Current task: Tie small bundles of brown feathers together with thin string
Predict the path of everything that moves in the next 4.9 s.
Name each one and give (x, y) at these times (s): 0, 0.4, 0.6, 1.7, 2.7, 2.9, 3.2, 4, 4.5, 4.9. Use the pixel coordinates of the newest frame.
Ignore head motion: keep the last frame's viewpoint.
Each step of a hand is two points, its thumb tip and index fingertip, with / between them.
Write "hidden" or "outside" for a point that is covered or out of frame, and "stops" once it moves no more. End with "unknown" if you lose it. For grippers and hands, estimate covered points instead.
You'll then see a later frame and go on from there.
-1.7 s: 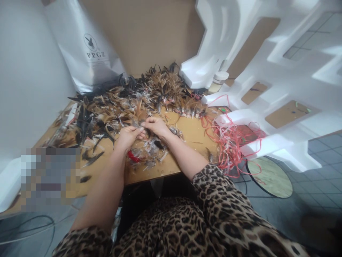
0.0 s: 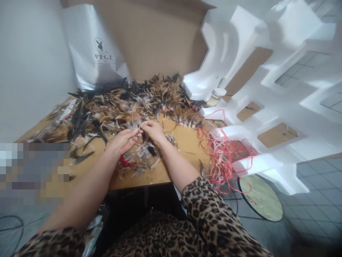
small bundle of brown feathers: (134, 120) (130, 121) (130, 119) (137, 121) (122, 115) (123, 116) (127, 118) (122, 117) stops
left hand: (139, 131)/(139, 131) (135, 130)/(135, 129) (136, 131)/(136, 129) (140, 133)/(141, 134) (129, 124)/(129, 125) (131, 124)/(131, 125) (134, 127)/(135, 127) (129, 124)/(130, 125) (128, 124)/(129, 125) (131, 125)/(131, 125)
right hand: (140, 125)/(141, 126) (142, 125)/(140, 125) (139, 126)/(139, 126) (137, 128)/(141, 129) (150, 125)/(149, 125) (148, 123)/(149, 124) (137, 120)/(141, 123) (149, 119)/(149, 121) (148, 124)/(148, 126) (137, 119)/(139, 119)

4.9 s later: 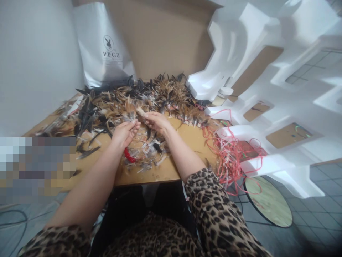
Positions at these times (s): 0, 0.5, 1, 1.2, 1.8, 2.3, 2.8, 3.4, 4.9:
small bundle of brown feathers: (130, 112) (133, 116) (135, 116) (135, 116) (127, 113) (129, 114) (133, 115) (138, 116) (131, 111)
left hand: (137, 122)/(137, 121) (139, 123)/(138, 125) (139, 123)/(139, 125) (140, 124)/(140, 125) (134, 120)/(134, 122) (135, 121)/(135, 123) (139, 124)/(140, 124) (142, 127)/(143, 126) (137, 121)/(138, 123)
right hand: (144, 115)/(145, 116) (139, 121)/(140, 121) (139, 120)/(141, 121) (139, 120)/(140, 121) (150, 127)/(151, 128) (156, 114)/(158, 115) (154, 114)/(156, 116) (147, 118)/(150, 119) (143, 122)/(144, 123)

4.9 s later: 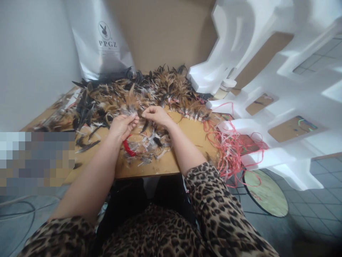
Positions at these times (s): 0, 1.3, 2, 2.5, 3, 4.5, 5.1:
small bundle of brown feathers: (130, 104) (117, 101) (116, 102) (108, 100) (100, 101) (124, 99) (132, 104)
left hand: (136, 115)/(137, 117) (127, 109)/(126, 110) (127, 110)/(127, 110) (120, 108)/(120, 108) (112, 106)/(111, 107) (131, 108)/(132, 109) (137, 115)/(138, 114)
right hand: (143, 116)/(144, 117) (166, 103)/(168, 110) (150, 121)/(149, 123) (149, 115)/(150, 117) (125, 109)/(123, 103) (143, 124)/(146, 123) (150, 110)/(146, 109)

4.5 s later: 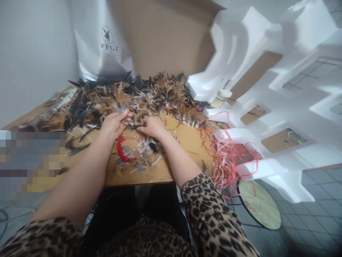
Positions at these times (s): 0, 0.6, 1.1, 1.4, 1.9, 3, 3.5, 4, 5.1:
small bundle of brown feathers: (121, 102) (129, 108) (126, 105) (129, 105) (131, 107) (133, 109) (136, 109) (139, 111) (141, 113)
left hand: (128, 112)/(129, 112) (134, 119)/(136, 118) (133, 116)/(134, 116) (135, 116)/(136, 116) (135, 118)/(137, 118) (138, 119)/(138, 121) (140, 122)/(140, 123) (142, 122)/(142, 126) (143, 127)/(142, 128)
right hand: (139, 128)/(143, 127) (148, 115)/(144, 114) (147, 111)/(145, 109) (140, 111)/(141, 119) (143, 112)/(147, 117) (140, 115)/(144, 117) (139, 117)/(143, 116) (139, 118)/(145, 122) (139, 122)/(141, 123)

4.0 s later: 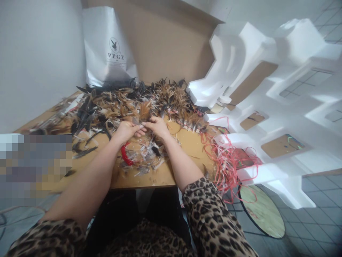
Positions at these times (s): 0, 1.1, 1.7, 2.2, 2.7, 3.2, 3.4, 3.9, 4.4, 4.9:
small bundle of brown feathers: (143, 116) (145, 118) (118, 103) (125, 107) (130, 112) (137, 113) (139, 114) (132, 108) (124, 106) (125, 107)
left hand: (145, 127)/(145, 130) (146, 131)/(145, 132) (129, 114)/(130, 115) (134, 118)/(135, 119) (138, 122)/(138, 123) (140, 124)/(140, 126) (142, 125)/(141, 127) (136, 119)/(137, 122) (133, 117)/(134, 120) (133, 118)/(134, 119)
right hand: (143, 122)/(149, 126) (142, 126)/(144, 127) (147, 122)/(147, 123) (140, 125)/(142, 127) (146, 119)/(146, 120) (143, 121)/(143, 122) (142, 121)/(144, 124) (148, 117)/(148, 118) (148, 126)/(148, 127) (152, 116)/(153, 119)

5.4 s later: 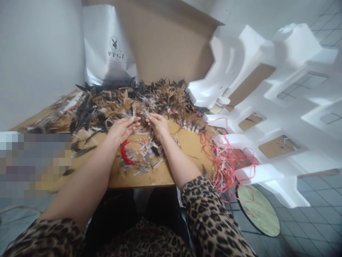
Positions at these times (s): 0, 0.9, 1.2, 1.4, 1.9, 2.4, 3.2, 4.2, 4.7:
small bundle of brown feathers: (128, 109) (129, 107) (126, 107) (130, 107) (132, 109) (127, 108) (131, 108) (138, 112) (140, 113)
left hand: (136, 119)/(136, 119) (136, 118)/(136, 120) (134, 117)/(134, 118) (136, 118)/(136, 120) (137, 120)/(137, 122) (134, 118)/(134, 121) (137, 119)/(136, 121) (140, 123)/(141, 121) (144, 126)/(142, 127)
right hand: (149, 117)/(150, 115) (142, 127)/(141, 124) (142, 126)/(141, 123) (146, 118)/(144, 124) (143, 124)/(145, 126) (150, 117)/(152, 123) (150, 116)/(152, 118) (144, 119)/(144, 122) (144, 119)/(146, 122)

